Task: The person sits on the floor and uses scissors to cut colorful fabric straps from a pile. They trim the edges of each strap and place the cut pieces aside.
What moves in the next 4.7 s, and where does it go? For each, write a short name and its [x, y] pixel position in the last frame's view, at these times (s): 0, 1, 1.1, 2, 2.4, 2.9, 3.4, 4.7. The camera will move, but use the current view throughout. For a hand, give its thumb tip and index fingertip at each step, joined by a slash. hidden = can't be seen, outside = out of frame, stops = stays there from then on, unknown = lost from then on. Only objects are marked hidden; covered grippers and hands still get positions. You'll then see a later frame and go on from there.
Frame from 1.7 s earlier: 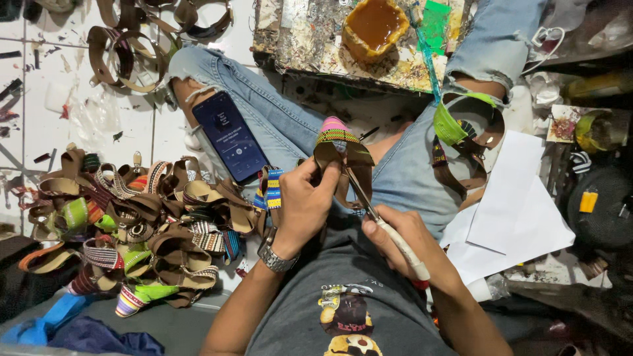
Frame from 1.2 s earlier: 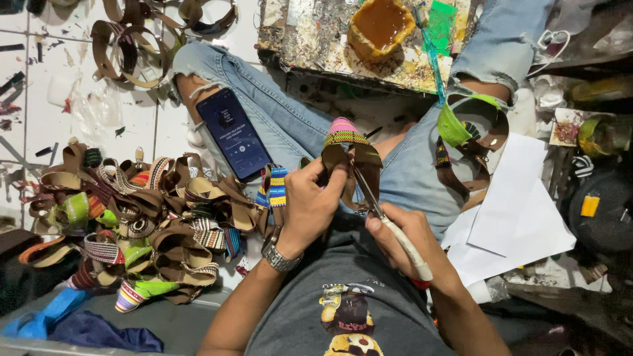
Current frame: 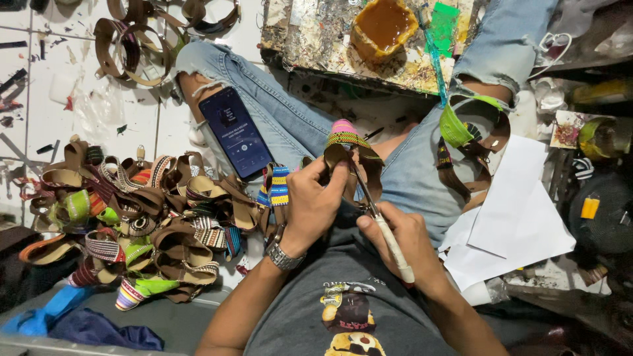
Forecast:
scissors with red and white-wrapped handles: [378, 216] [465, 198] [492, 187] [542, 161] [416, 188] [393, 198] [391, 232] [351, 221]
pink and lime-green woven strap: [350, 145] [409, 183] [431, 181] [469, 122] stops
pink woven strap with dark green edge: hidden [315, 183] [315, 183] [315, 183] [312, 186] [325, 192] [324, 145] [339, 144]
blue and yellow strap with brown backing: [274, 189] [274, 189] [274, 189] [274, 179] [274, 174] [259, 169] [241, 162] [274, 143]
left hand: [338, 164]/[340, 183] [366, 186]/[373, 164] [386, 198]/[390, 167] [305, 174]/[289, 178] [311, 198]/[302, 177] [323, 184]/[319, 180] [335, 145]/[332, 132] [352, 135]/[346, 130]
right hand: [365, 219]/[368, 225] [437, 204]/[435, 190] [461, 193]/[459, 181] [520, 150]/[517, 148] [396, 193]/[396, 183] [377, 207]/[377, 195] [373, 245]/[375, 239] [333, 229]/[357, 227]

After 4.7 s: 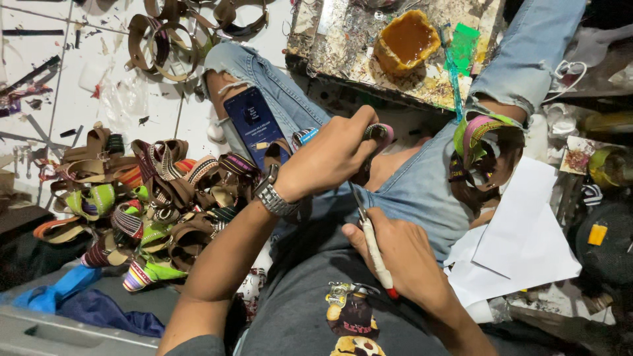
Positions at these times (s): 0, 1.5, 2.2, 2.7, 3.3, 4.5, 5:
scissors with red and white-wrapped handles: [366, 223] [438, 212] [472, 209] [461, 202] [449, 188] [430, 187] [435, 196]
pink woven strap with dark green edge: [376, 140] [382, 203] [424, 201] [419, 197] [405, 183] [391, 183] [378, 161]
blue and yellow strap with brown backing: [302, 140] [278, 158] [307, 187] [275, 206] stops
left hand: [377, 139]/[371, 133] [376, 199]/[374, 182] [318, 219]/[322, 216] [369, 212]/[376, 204] [399, 201]/[397, 182] [381, 200]/[395, 187] [369, 180]/[379, 151]
right hand: [348, 229]/[371, 230] [399, 221]/[416, 205] [431, 219]/[445, 197] [426, 217]/[437, 195] [415, 201]/[428, 179] [399, 190]/[411, 177] [409, 191]/[411, 184]

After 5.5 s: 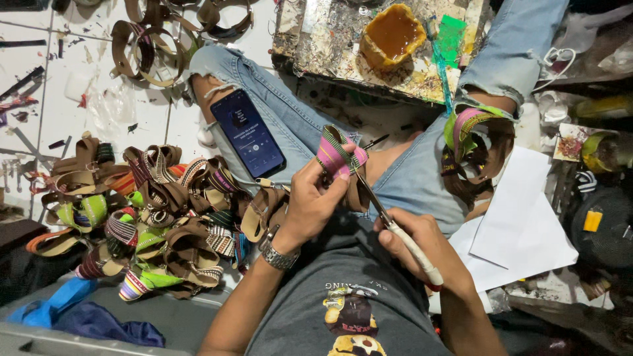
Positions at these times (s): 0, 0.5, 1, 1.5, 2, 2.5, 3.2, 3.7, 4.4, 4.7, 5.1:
scissors with red and white-wrapped handles: [388, 222] [387, 221] [385, 218] [380, 219] [379, 220] [377, 220] [375, 220] [403, 207] [384, 215] stops
left hand: [347, 178]/[351, 147] [347, 180]/[353, 150] [346, 183]/[350, 152] [345, 165]/[342, 144] [344, 163]/[338, 156] [339, 164]/[336, 157] [339, 162]/[338, 155] [351, 173]/[349, 162] [357, 175]/[348, 154] stops
right hand: [380, 231]/[374, 233] [381, 229]/[374, 231] [372, 228]/[372, 226] [370, 231]/[366, 223] [368, 234]/[365, 224] [367, 229]/[362, 225] [362, 229]/[361, 228] [388, 212]/[381, 193] [364, 228]/[375, 206] [363, 231]/[373, 208] [361, 231]/[370, 210]

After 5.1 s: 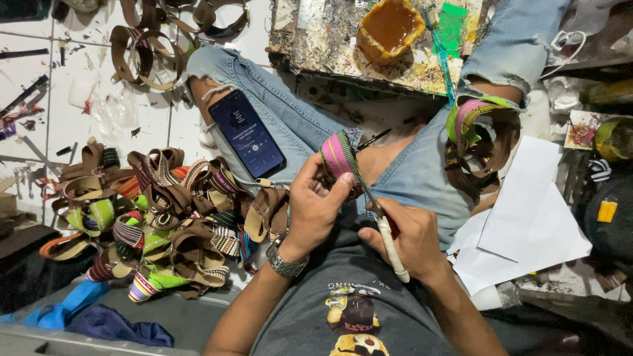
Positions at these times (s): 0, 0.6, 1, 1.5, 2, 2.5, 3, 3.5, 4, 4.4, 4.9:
scissors with red and white-wrapped handles: [381, 216] [380, 213] [381, 212] [396, 204] [401, 200] [413, 200] [392, 211] [389, 211] stops
pink woven strap with dark green edge: [339, 159] [338, 159] [341, 160] [346, 162] [355, 169] [339, 161] [340, 164] [341, 165] stops
left hand: [349, 175]/[342, 154] [349, 175]/[338, 156] [353, 179]/[343, 161] [358, 180]/[344, 155] [369, 182]/[347, 146] [345, 170]/[321, 141] [350, 170]/[324, 140] [355, 178]/[328, 144] [355, 177]/[327, 143] [356, 180]/[329, 147] [359, 182]/[332, 148]
right hand: [360, 231]/[369, 209] [359, 226]/[371, 207] [360, 223]/[372, 205] [381, 213]/[377, 194] [378, 202]/[376, 205] [429, 198]/[387, 196] [365, 225]/[372, 195] [366, 224]/[378, 202] stops

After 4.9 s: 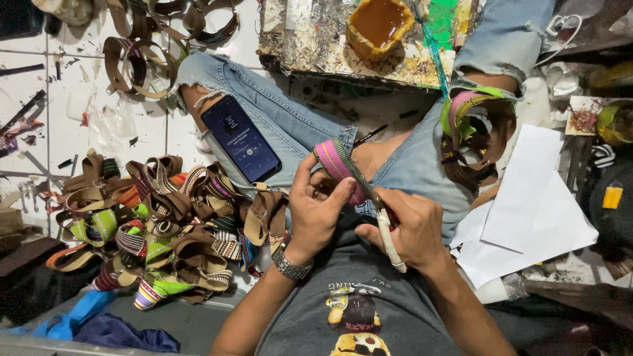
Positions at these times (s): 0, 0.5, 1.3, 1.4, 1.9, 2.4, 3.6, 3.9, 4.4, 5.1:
pink woven strap with dark green edge: [337, 167] [339, 167] [345, 172] [345, 173] [326, 157] [332, 163] [333, 164] [335, 164] [337, 174] [330, 165]
left hand: [351, 182]/[324, 149] [353, 183]/[326, 149] [349, 171]/[330, 139] [342, 165]/[327, 139] [340, 170]/[306, 140] [348, 176]/[315, 147] [346, 180]/[316, 150] [348, 180]/[316, 149] [340, 165]/[319, 149] [343, 174]/[300, 146]
right hand: [355, 227]/[372, 199] [354, 225]/[373, 198] [367, 208]/[372, 206] [364, 212]/[370, 210] [355, 226]/[361, 192] [356, 222]/[367, 197] [352, 221]/[371, 199] [367, 222]/[368, 196] [359, 206]/[365, 204] [357, 230]/[367, 196]

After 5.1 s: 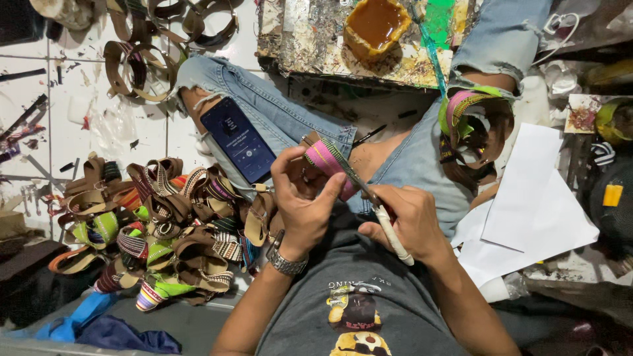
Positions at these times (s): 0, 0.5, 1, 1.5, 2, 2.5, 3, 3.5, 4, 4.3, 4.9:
pink woven strap with dark green edge: [327, 166] [329, 168] [330, 171] [341, 168] [333, 170] [332, 167] [327, 170] [322, 165] [326, 168] stops
left hand: [341, 175]/[298, 148] [342, 178]/[299, 152] [343, 180]/[302, 154] [354, 182]/[313, 148] [334, 170]/[279, 130] [330, 170]/[274, 130] [329, 171]/[275, 135] [323, 168]/[268, 137] [332, 175]/[275, 143] [331, 173]/[275, 142] [333, 177]/[280, 146]
right hand: [355, 230]/[366, 196] [355, 223]/[365, 203] [351, 222]/[367, 202] [360, 200]/[364, 190] [360, 208]/[364, 191] [354, 222]/[364, 172] [349, 227]/[360, 191] [349, 230]/[360, 198] [347, 222]/[360, 199] stops

